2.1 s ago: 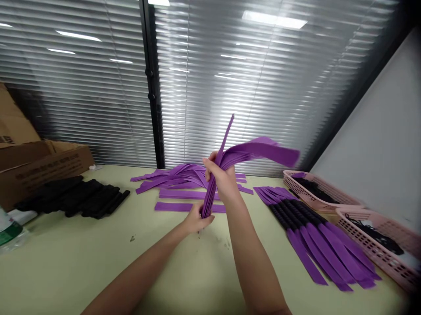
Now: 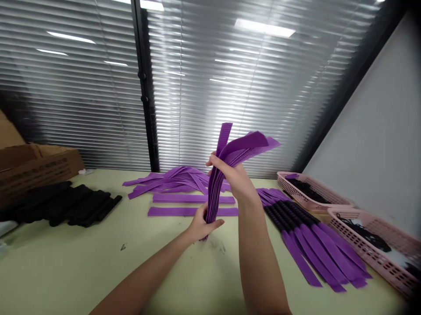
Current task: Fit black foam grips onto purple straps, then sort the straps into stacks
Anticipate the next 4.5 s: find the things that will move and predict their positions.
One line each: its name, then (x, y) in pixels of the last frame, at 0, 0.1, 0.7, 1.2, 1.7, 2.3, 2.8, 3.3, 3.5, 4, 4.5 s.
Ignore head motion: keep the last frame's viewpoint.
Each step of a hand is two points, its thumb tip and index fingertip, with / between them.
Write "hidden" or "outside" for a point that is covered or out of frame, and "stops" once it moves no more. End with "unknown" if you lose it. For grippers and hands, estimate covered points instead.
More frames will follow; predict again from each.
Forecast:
bundle of purple straps: (218, 173) (218, 172) (219, 171) (223, 173) (218, 171) (214, 174) (216, 174) (217, 178) (200, 173) (159, 226) (202, 221)
left hand: (224, 220)/(217, 211) (223, 219)/(216, 211) (223, 217)/(219, 214) (223, 216)/(219, 210) (220, 219)/(215, 213) (220, 217)/(215, 210) (222, 216)/(215, 211) (221, 219)/(214, 219) (211, 205)/(207, 215) (172, 205)/(178, 224) (191, 254)/(202, 229)
right hand: (212, 157)/(212, 157) (213, 151)/(212, 153) (231, 138)/(231, 136) (227, 136)/(232, 138) (209, 145)/(218, 139) (203, 154)/(211, 149) (205, 151)/(216, 154) (208, 149)/(215, 153) (191, 160)/(203, 142) (208, 241)/(208, 230) (241, 221)/(246, 214)

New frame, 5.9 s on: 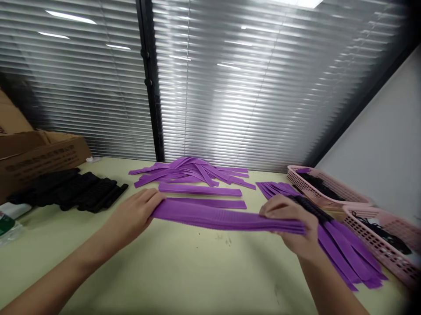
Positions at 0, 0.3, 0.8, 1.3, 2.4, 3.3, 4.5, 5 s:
bundle of purple straps: (225, 220) (189, 267) (177, 248) stops
left hand: (157, 210)/(168, 203) (168, 270)/(179, 234) (205, 216)/(205, 220) (198, 207)/(203, 217) (195, 208)/(200, 221) (197, 207)/(200, 215) (194, 206)/(201, 208) (193, 206)/(199, 215)
right hand: (270, 227)/(268, 217) (232, 246)/(230, 241) (201, 199)/(207, 198) (204, 199)/(205, 204) (205, 197)/(208, 200) (207, 197)/(205, 202) (208, 200)/(212, 207) (203, 200)/(205, 204)

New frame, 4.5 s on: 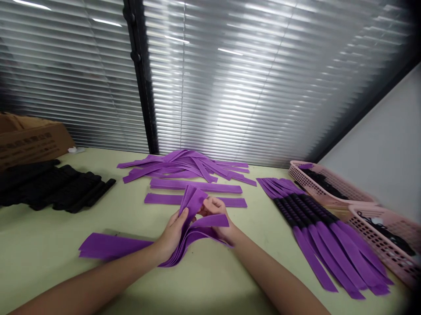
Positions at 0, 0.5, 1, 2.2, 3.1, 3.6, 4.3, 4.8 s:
bundle of purple straps: (168, 258) (168, 258) (169, 259) (166, 258) (162, 255) (167, 255) (185, 233) (183, 224)
single purple strap: hidden hidden hidden hidden (178, 207) (182, 120) hidden hidden
left hand: (190, 207)/(197, 208) (188, 207)/(195, 215) (185, 206)/(194, 219) (187, 209)/(197, 211) (182, 210)/(189, 215) (184, 115)/(182, 108) (187, 239)/(195, 223) (173, 224)/(178, 218)
right hand: (205, 200)/(209, 208) (200, 200)/(202, 203) (201, 202)/(202, 208) (203, 203)/(200, 209) (191, 289)/(187, 230) (188, 273)/(192, 241) (201, 253)/(203, 222) (213, 230)/(212, 222)

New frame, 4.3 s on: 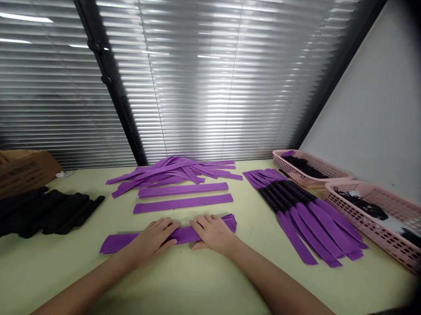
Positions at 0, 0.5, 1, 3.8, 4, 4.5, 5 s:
bundle of purple straps: (174, 235) (173, 227) (176, 222) (182, 202) (184, 202) stops
left hand: (176, 239)/(183, 224) (163, 229)/(169, 223) (131, 230)/(135, 223) (144, 203)/(142, 198) (145, 203)/(143, 201) (179, 206)/(185, 195) (185, 207)/(192, 201)
right hand: (192, 252)/(192, 222) (202, 229)/(201, 221) (223, 222)/(224, 218) (225, 193)/(231, 192) (225, 194)/(230, 193) (198, 204)/(195, 193) (200, 206)/(195, 198)

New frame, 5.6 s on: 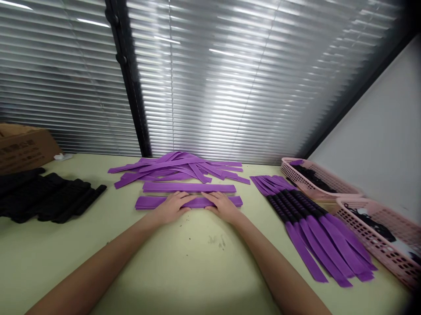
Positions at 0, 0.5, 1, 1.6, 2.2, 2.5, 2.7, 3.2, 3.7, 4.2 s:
bundle of purple straps: (191, 202) (190, 203) (193, 214) (195, 221) (192, 220) (193, 220) (193, 219) (190, 221) (190, 201) (188, 187)
flat stack of purple straps: (189, 187) (190, 187) (189, 196) (187, 199) stops
left hand: (191, 208)/(197, 197) (188, 193)/(197, 182) (186, 201)/(196, 191) (161, 213)/(165, 207) (143, 221)/(134, 223) (142, 222)/(136, 220) (142, 224)/(136, 218) (142, 227)/(134, 219) (136, 202)/(125, 194) (151, 183)/(142, 179)
right hand: (206, 208)/(201, 194) (203, 208)/(199, 197) (208, 219)/(201, 210) (234, 214)/(231, 205) (243, 219)/(249, 222) (244, 220)/(247, 216) (243, 220)/(246, 218) (242, 222)/(244, 216) (246, 204)/(251, 196) (228, 185)/(233, 181)

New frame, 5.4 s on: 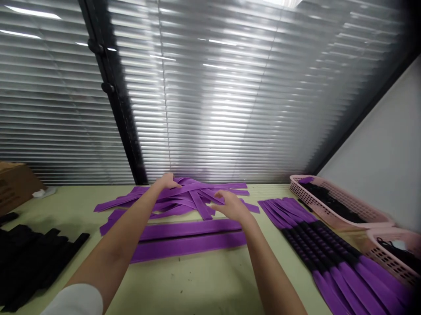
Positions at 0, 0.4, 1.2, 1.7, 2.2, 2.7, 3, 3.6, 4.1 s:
loose pile of purple straps: hidden (191, 191) (186, 197) (188, 194) (193, 192) (189, 193) (189, 193) (197, 165) (144, 108)
right hand: (212, 205)/(214, 197) (222, 197)/(224, 191) (227, 200)/(229, 196) (228, 198)/(230, 194) (203, 207)/(205, 184) (203, 196)/(200, 189) (205, 198)/(200, 187) (218, 166)/(212, 159) (160, 67)/(162, 82)

